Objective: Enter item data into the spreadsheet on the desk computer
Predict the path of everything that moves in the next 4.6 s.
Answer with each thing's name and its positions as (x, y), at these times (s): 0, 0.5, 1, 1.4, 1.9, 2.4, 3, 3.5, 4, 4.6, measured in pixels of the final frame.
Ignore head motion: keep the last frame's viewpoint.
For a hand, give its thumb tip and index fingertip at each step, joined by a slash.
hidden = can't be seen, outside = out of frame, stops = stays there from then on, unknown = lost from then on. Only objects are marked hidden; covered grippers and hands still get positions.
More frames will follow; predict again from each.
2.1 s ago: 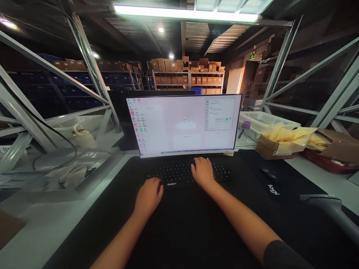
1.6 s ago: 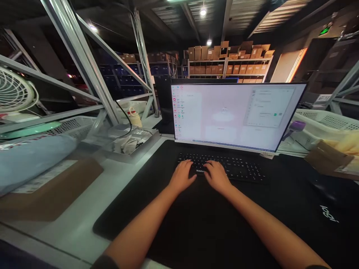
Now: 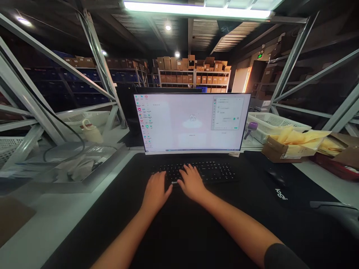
left hand: (169, 184)/(166, 173) (167, 185)/(156, 168) (171, 188)/(165, 173) (169, 185)/(163, 180) (168, 184)/(164, 174) (168, 184)/(163, 178) (170, 185)/(172, 179) stops
right hand: (178, 180)/(179, 170) (181, 181)/(180, 173) (181, 180)/(180, 173) (182, 180)/(180, 176) (185, 177)/(183, 169) (196, 174)/(189, 169) (183, 177)/(182, 168) (182, 177)/(184, 170) (221, 166)/(216, 163) (228, 170)/(222, 171)

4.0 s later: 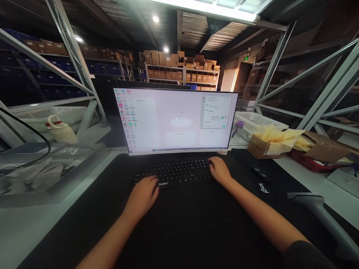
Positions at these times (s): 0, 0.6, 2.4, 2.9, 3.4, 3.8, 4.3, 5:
right hand: (210, 164)/(205, 162) (218, 168)/(211, 169) unknown

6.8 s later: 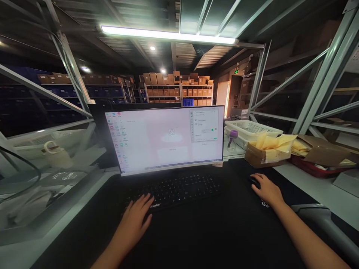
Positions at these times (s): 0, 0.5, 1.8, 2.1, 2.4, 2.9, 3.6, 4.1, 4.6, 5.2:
left hand: (148, 213)/(154, 199) (148, 213)/(154, 199) (150, 214)/(155, 199) (149, 214)/(155, 200) (150, 215)/(154, 200) (146, 208)/(147, 200) (146, 207)/(147, 199) stops
right hand: (254, 184)/(251, 176) (254, 184)/(251, 177) (223, 187)/(221, 179) (210, 185)/(208, 182) (178, 202)/(176, 192) (153, 202)/(157, 193) (157, 201)/(156, 196) (178, 184)/(181, 185) (179, 187)/(180, 184) (178, 189)/(180, 183)

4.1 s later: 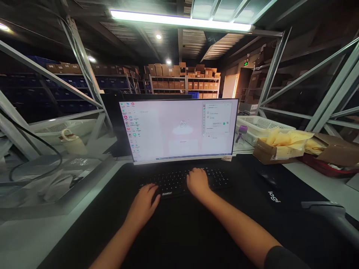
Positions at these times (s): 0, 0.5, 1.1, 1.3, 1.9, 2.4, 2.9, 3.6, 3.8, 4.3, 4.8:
left hand: (159, 194)/(158, 186) (159, 193)/(158, 186) (160, 194)/(159, 184) (163, 199)/(160, 186) (164, 186)/(158, 175) (158, 189)/(159, 178) (162, 192)/(162, 184) (158, 191)/(160, 187) (147, 192)/(154, 184) (142, 192)/(149, 183) (159, 191)/(158, 182)
right hand: (189, 175)/(190, 176) (189, 177)/(189, 174) (188, 179)/(190, 174) (189, 180)/(191, 174) (189, 180)/(190, 174) (204, 171)/(200, 170) (172, 180)/(175, 177) (169, 188)/(168, 183) (171, 189)/(169, 185) (176, 186)/(171, 184) (176, 183)/(173, 180)

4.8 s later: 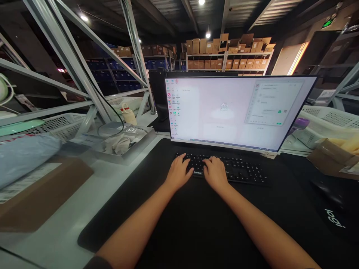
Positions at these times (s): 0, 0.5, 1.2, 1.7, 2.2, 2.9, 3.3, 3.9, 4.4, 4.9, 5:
right hand: (208, 165)/(204, 161) (207, 167)/(204, 163) (211, 165)/(207, 161) (203, 165)/(204, 161) (202, 169)/(202, 158) (206, 167)/(205, 162) (204, 169)/(203, 164) (222, 168)/(217, 163) (228, 174)/(220, 168) (218, 172)/(217, 167) (214, 172)/(216, 168)

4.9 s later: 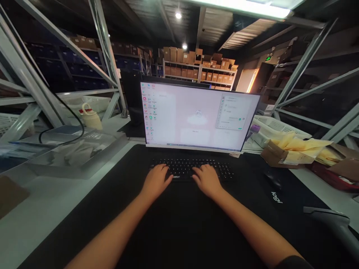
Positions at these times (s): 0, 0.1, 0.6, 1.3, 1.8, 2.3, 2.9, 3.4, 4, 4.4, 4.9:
right hand: (194, 175)/(193, 170) (191, 175)/(192, 172) (240, 169)/(238, 167) (267, 180)/(265, 172) (267, 181)/(265, 173) (267, 181)/(265, 172) (269, 181)/(266, 173) stops

